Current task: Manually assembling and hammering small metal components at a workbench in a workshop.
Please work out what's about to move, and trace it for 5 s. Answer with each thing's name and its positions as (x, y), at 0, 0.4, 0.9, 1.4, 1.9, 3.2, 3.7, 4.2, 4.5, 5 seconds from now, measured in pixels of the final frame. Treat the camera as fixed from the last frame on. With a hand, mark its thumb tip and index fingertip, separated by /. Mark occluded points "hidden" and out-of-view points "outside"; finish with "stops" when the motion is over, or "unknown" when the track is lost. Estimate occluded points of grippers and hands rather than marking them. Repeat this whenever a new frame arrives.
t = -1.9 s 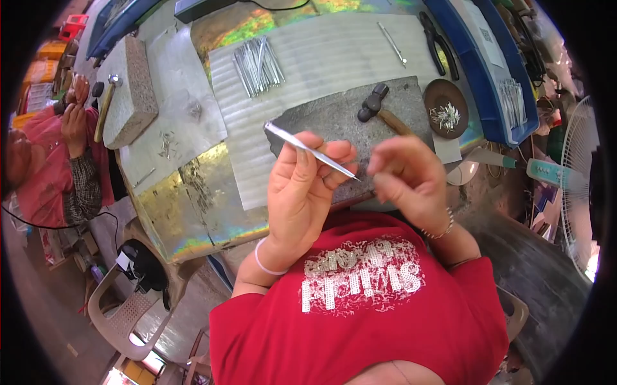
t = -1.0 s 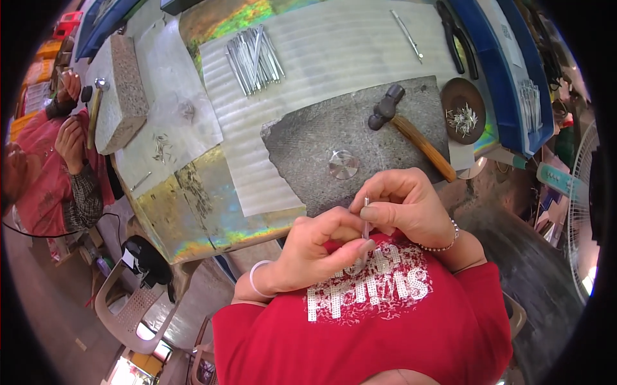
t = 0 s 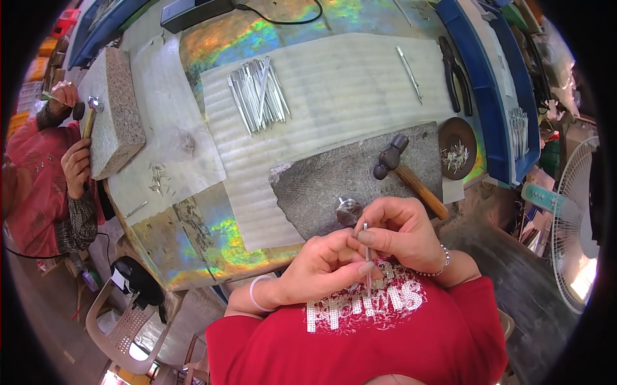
silver metal compass leg: (367, 256) (368, 259) (369, 258) (368, 256) (369, 259) (299, 256) (352, 260) (379, 258) (381, 258) (387, 256)
silver metal compass leg with screw: (410, 75) (410, 75) (410, 75) (410, 75) (410, 75) hidden (417, 249) (396, 268) (393, 261) (399, 258)
left hand: (362, 267)/(374, 248) (364, 269)/(376, 257) (370, 273)/(364, 261) (372, 271)/(364, 258) (366, 270)/(375, 258) (295, 266)/(300, 250) (351, 259)/(352, 239) (376, 265)/(381, 253) (373, 264)/(374, 255) (380, 267)/(376, 259)
right hand: (364, 237)/(361, 234) (365, 240)/(359, 236) (374, 239)/(364, 233) (370, 237)/(360, 231) (366, 244)/(366, 234) (416, 66)/(415, 58) (427, 253)/(413, 240) (403, 266)/(401, 257) (392, 270)/(397, 260) (390, 271)/(398, 262)

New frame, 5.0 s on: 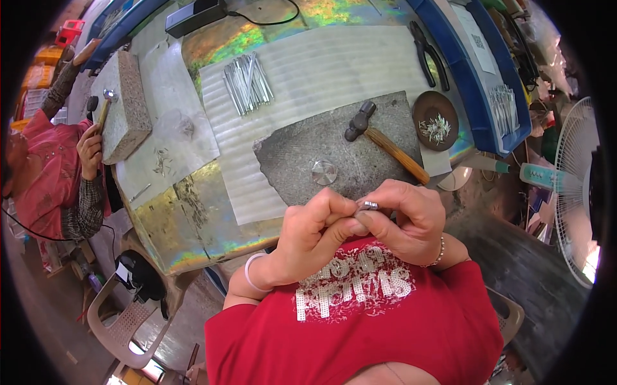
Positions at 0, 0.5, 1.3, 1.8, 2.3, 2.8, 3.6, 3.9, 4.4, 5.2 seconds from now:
silver metal compass leg: (362, 208) (353, 218) (371, 230) (383, 230) (390, 225) (389, 228) (385, 215) (383, 216) (388, 229) (399, 217)
silver metal compass leg with screw: (371, 207) (351, 221) (365, 233) (379, 233) (391, 228) (389, 232) (383, 217) (377, 220) (390, 227) (411, 216)
left hand: (355, 220)/(350, 212) (369, 208)/(353, 214) (390, 224)/(365, 227) (401, 220)/(378, 227) (403, 210)/(388, 219) (405, 219)/(389, 221) unknown
right hand: (361, 217)/(367, 205) (363, 174)/(374, 183) (384, 181)/(389, 191) (398, 182)/(401, 191) (406, 177)/(406, 190) (410, 184)/(405, 193) (404, 168)/(403, 179) unknown

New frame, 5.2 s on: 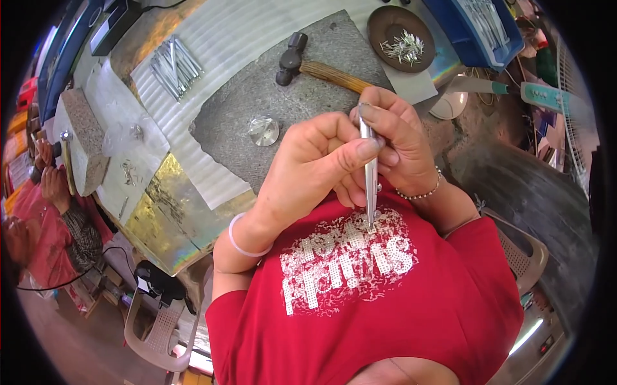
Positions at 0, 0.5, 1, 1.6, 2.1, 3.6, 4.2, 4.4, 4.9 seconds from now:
silver metal compass leg: (368, 166) (363, 168) (356, 155) (352, 151) (351, 152) (263, 206) (268, 205) (270, 203) (282, 204)
silver metal compass leg with screw: (374, 166) (369, 167) (363, 155) (358, 152) (358, 152) (281, 197) (285, 196) (287, 194) (299, 196)
left hand: (370, 140)/(360, 155) (364, 144)/(357, 159) (361, 144)/(355, 152) (362, 145)/(351, 148) (358, 139)/(349, 146) (258, 200)/(264, 200) (260, 200)/(266, 199) (262, 195)/(267, 196) (274, 198)/(275, 197)
right hand: (366, 103)/(371, 118) (362, 109)/(367, 124) (353, 103)/(363, 117) (344, 105)/(355, 116) (343, 101)/(354, 115) (237, 172)/(252, 172) (239, 169)/(253, 169) (240, 167)/(255, 168) (253, 165)/(268, 164)

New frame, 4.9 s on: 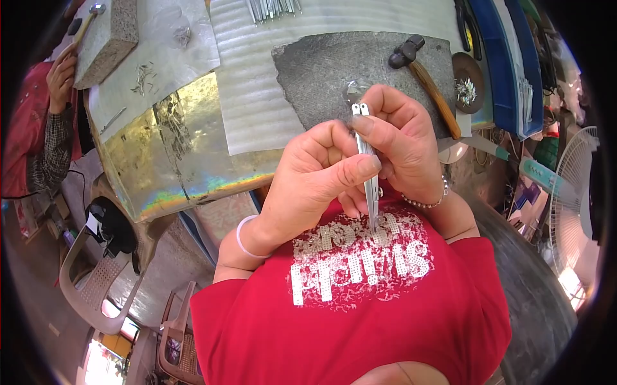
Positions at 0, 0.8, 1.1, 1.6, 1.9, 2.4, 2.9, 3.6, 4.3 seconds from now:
silver metal compass leg: (367, 167) (251, 13) hidden hidden hidden hidden hidden hidden hidden
silver metal compass leg with screw: (374, 167) (456, 11) (442, 10) (423, 9) stops
bunch of silver metal rods: (274, 10) (274, 10) (274, 10) outside outside outside outside (402, 74) (378, 96)
left hand: (367, 156)/(357, 158) (272, 13)/(260, 12) outside outside outside outside outside (388, 94)/(353, 17) (385, 94)/(366, 37)
right hand: (359, 115)/(364, 122) outside outside (449, 92)/(456, 66) (397, 135)/(406, 106) (370, 105)/(369, 87) (393, 99)/(400, 70) (371, 118)/(413, 9) (386, 174)/(432, 22)

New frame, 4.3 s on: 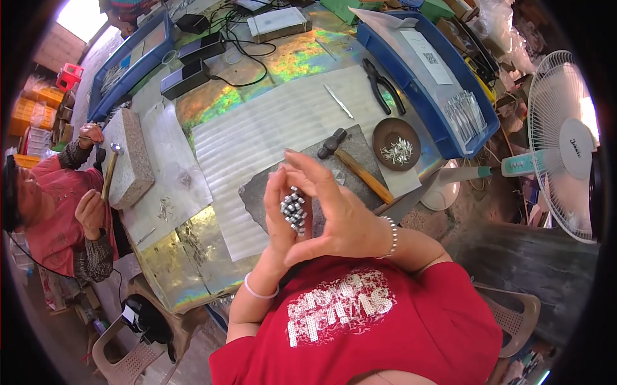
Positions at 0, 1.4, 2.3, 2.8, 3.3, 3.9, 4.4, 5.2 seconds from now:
bunch of silver metal rods: (294, 209) (288, 230) (325, 271) (324, 270) (319, 262) stops
left hand: (309, 201)/(278, 172) (315, 235)/(318, 224) (339, 277)/(352, 262) (336, 277)/(346, 271) (323, 263)/(338, 257) (319, 264)/(334, 256) (322, 265)/(335, 262) (325, 268)/(334, 258)
right hand: (290, 256)/(293, 155) (303, 264)/(294, 259) (332, 270)/(318, 253) (321, 268)/(311, 256) (318, 254)/(311, 253) (317, 248)/(307, 251) (317, 256)/(307, 253) (318, 256)/(303, 254)

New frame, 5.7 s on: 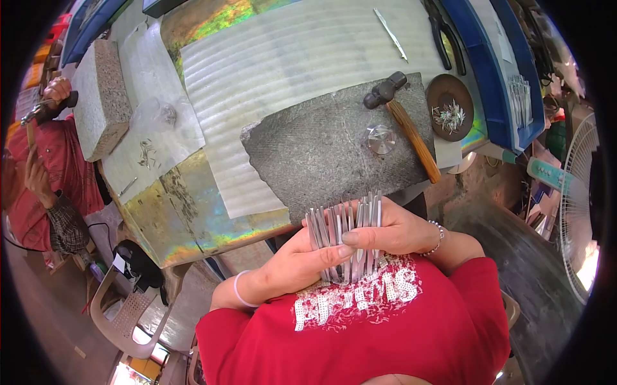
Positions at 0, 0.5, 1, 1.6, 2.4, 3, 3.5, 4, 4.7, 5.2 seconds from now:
bunch of silver metal rods: (346, 238) (346, 241) (343, 242) (338, 246) (338, 244) (338, 239) (338, 238) (334, 240) (336, 234) (342, 221)
left hand: (345, 245)/(363, 234) (347, 252)/(366, 230) (335, 251)/(360, 227) (339, 260)/(358, 233) (331, 254)/(362, 246) (331, 245)/(361, 232) (324, 243)/(357, 230) (318, 241)/(356, 232) (325, 234)/(361, 230) (329, 224)/(362, 213)
right hand: (347, 235)/(332, 233) (345, 236)/(331, 233) (341, 236)/(328, 232) (326, 240)/(316, 234) (329, 236)/(317, 228) (329, 229)/(320, 217) (330, 228)/(323, 220) (325, 228)/(321, 222) (328, 219)/(324, 217) (332, 205)/(327, 204)

